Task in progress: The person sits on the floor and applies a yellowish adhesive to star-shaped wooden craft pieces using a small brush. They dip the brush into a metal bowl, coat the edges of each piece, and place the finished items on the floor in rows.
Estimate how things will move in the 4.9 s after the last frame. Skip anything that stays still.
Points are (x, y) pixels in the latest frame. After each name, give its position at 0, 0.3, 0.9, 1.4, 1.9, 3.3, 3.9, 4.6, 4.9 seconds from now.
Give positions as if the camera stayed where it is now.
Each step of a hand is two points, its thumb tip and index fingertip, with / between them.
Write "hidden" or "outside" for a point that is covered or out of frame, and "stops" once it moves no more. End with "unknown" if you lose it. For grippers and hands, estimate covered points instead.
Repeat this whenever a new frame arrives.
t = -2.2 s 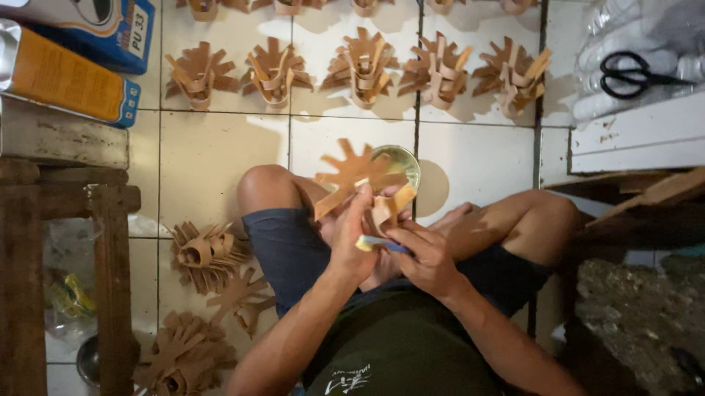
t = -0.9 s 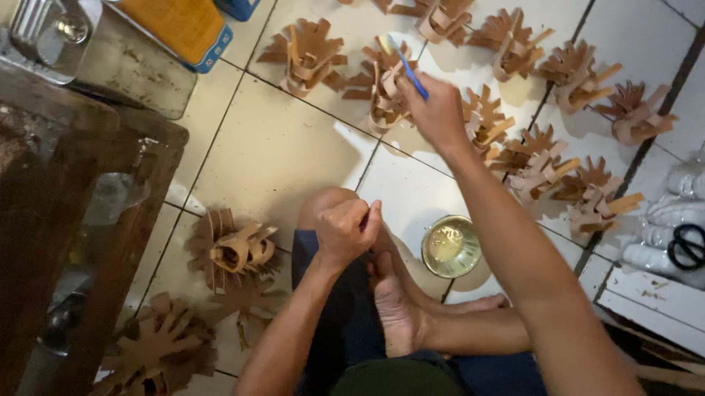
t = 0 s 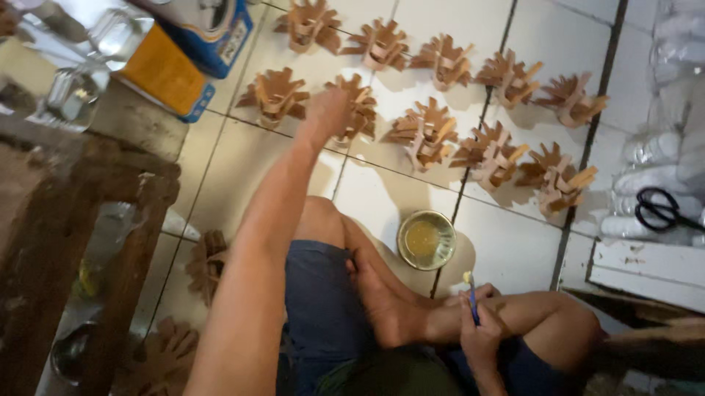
blue toothbrush: (473, 299) (467, 295) (460, 305) (522, 363) hidden (483, 235) (455, 239) (417, 266) (420, 232)
tan star-shaped piece with strap: (209, 264) (209, 264) (209, 264) (209, 264) (209, 264) (254, 244) (378, 264) (387, 266) (350, 292)
left hand: (367, 112)/(359, 83) (364, 98)/(377, 87) (401, 261)/(407, 250) (457, 350)/(479, 330) (497, 395)/(511, 374) (233, 253)/(226, 239) (370, 265)/(377, 244) (382, 282)/(388, 268) (346, 270)/(343, 253)
right hand: (459, 291)/(462, 293) (457, 284)/(458, 281) (448, 300)/(443, 289) (503, 358)/(500, 341) (562, 368)/(558, 369) (468, 220)/(467, 206) (453, 250)/(444, 248) (409, 278)/(407, 272) (424, 236)/(422, 227)

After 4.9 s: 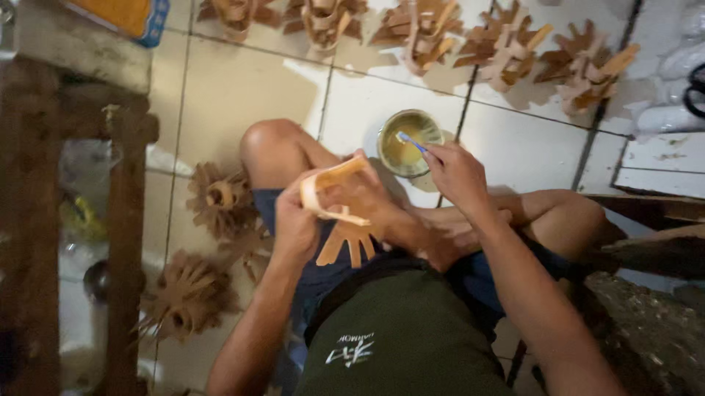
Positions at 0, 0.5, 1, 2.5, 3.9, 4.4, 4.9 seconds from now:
blue toothbrush: (419, 146) (522, 158) (481, 157) (466, 190) (468, 195) (471, 162) (424, 153)
tan star-shaped piece with strap: (345, 215) (359, 226) (409, 246) (412, 235) (407, 226) (407, 238) (376, 217)
left hand: (334, 191)/(332, 174) (356, 187)/(362, 177) (417, 201)/(424, 185) (411, 188)/(417, 173) (403, 222)/(419, 208) (404, 240)/(427, 220) (383, 227)/(393, 209)
right hand: (422, 150)/(420, 140) (529, 166)/(530, 165) (461, 181)/(452, 186) (485, 213)/(483, 191) (492, 210)/(487, 193) (490, 184)/(488, 168) (433, 162)/(432, 162)

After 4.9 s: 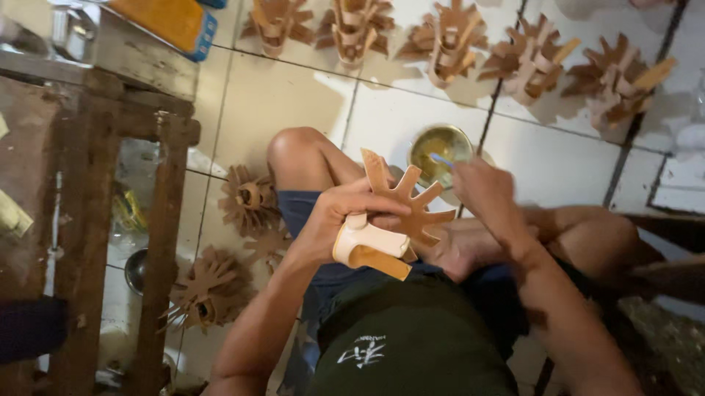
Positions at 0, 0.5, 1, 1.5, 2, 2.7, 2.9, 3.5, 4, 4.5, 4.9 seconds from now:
blue toothbrush: (445, 163) (532, 196) (497, 184) (509, 190) (518, 184) (503, 195) (539, 155) (503, 192) (497, 192) (492, 201) (490, 206)
tan star-shaped piece with strap: (391, 220) (434, 214) (435, 227) (432, 217) (436, 219) (420, 218) (417, 208) (412, 218) (412, 224) (413, 208) (410, 201)
left hand: (397, 228)/(406, 210) (436, 224)/(451, 206) (429, 232)/(451, 217) (434, 232)/(452, 205) (446, 236)/(464, 209) (427, 229)/(431, 216) (420, 222)/(419, 207) (420, 233)/(437, 191) (417, 238)/(437, 194) (423, 212)/(432, 163) (418, 205)/(429, 155)
right hand: (453, 172)/(453, 172) (561, 226)/(556, 217) (530, 204)/(528, 188) (529, 214)/(526, 199) (507, 204)/(507, 195) (525, 215)/(521, 195) (553, 177)/(552, 163) (525, 215)/(519, 198) (520, 212)/(517, 195) (515, 224)/(508, 207) (517, 224)/(512, 207)

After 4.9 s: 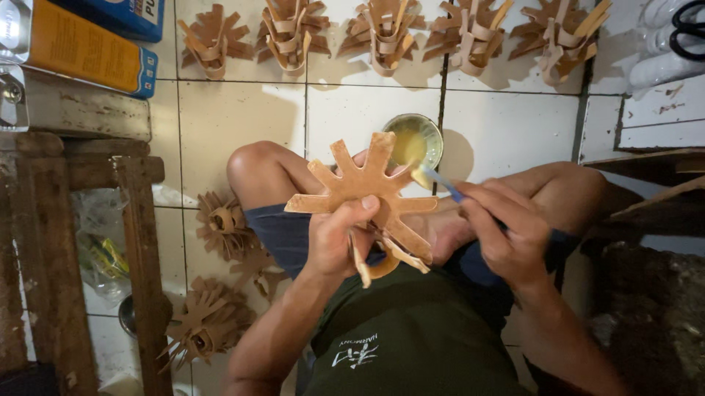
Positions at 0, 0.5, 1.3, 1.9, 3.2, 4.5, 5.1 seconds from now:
blue toothbrush: (446, 186) (448, 187) (413, 152) (544, 148) (473, 184) (616, 144) (403, 149)
tan star-shaped piece with strap: (363, 198) (355, 189) (336, 185) (345, 172) (353, 163) (322, 155) (365, 130)
left hand: (369, 201)/(375, 148) (354, 185)/(351, 148) (341, 197)/(356, 169) (357, 179)/(368, 162) (354, 163)/(386, 171) (349, 172)/(350, 162) (314, 169)/(317, 151)
right hand: (474, 198)/(466, 183) (473, 203)/(465, 188) (421, 159)/(420, 149) (558, 170)/(558, 159) (480, 196)/(479, 181) (598, 159)/(593, 148) (377, 162)/(381, 161)

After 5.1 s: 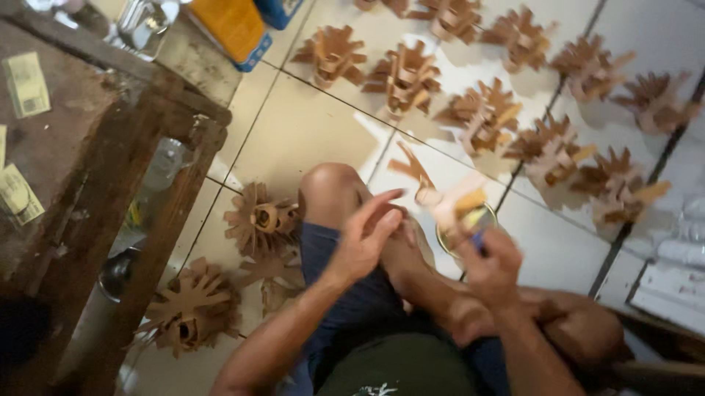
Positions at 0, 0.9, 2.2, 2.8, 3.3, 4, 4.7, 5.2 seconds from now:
blue toothbrush: (480, 233) (368, 66) (505, 272) (524, 232) (512, 227) (524, 243) (540, 263) (563, 273)
tan star-shaped piece with strap: (446, 198) (337, 48) stops
tan star-shaped piece with strap: (262, 219) (262, 219) (262, 219) (262, 219) (263, 225) (302, 219) (460, 253) (480, 288)
left hand: (392, 215)/(398, 199) (370, 170)/(362, 186) (353, 51)/(346, 32) (375, 234)/(369, 204) (276, 211)/(252, 188) (290, 195)/(287, 180) (453, 243)/(455, 217) (458, 255)/(472, 228)
right hand: (449, 232)/(454, 234) (353, 73)/(352, 66) (491, 260)/(492, 255) (513, 225)/(523, 212) (381, 217)/(379, 202) (425, 211)/(410, 210) (495, 260)/(485, 258) (524, 278)/(507, 278)

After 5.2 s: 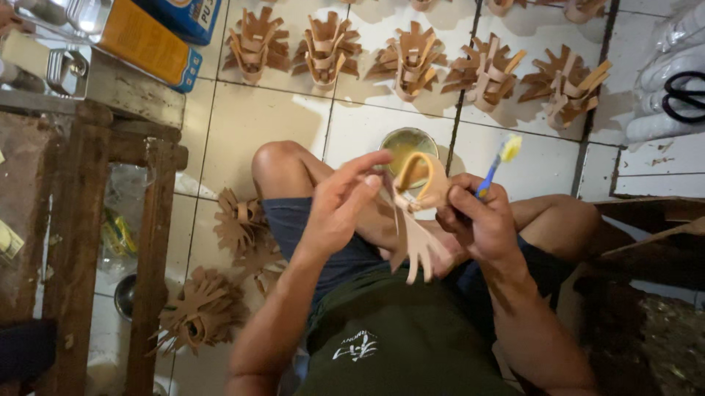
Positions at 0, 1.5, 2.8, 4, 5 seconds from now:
blue toothbrush: (491, 173) (430, 190) (529, 178) (477, 170) (429, 201)
tan star-shaped piece with strap: (416, 209) (382, 205) (383, 222) (383, 219) (388, 243)
left hand: (377, 182)/(386, 155) (371, 222)/(358, 202) (390, 191)/(395, 179) (381, 220)/(381, 201) (381, 240)/(397, 223)
right hand: (458, 189)/(446, 195) (395, 205)/(396, 192) (538, 198)/(533, 200) (486, 187)/(482, 173) (448, 211)/(440, 196)

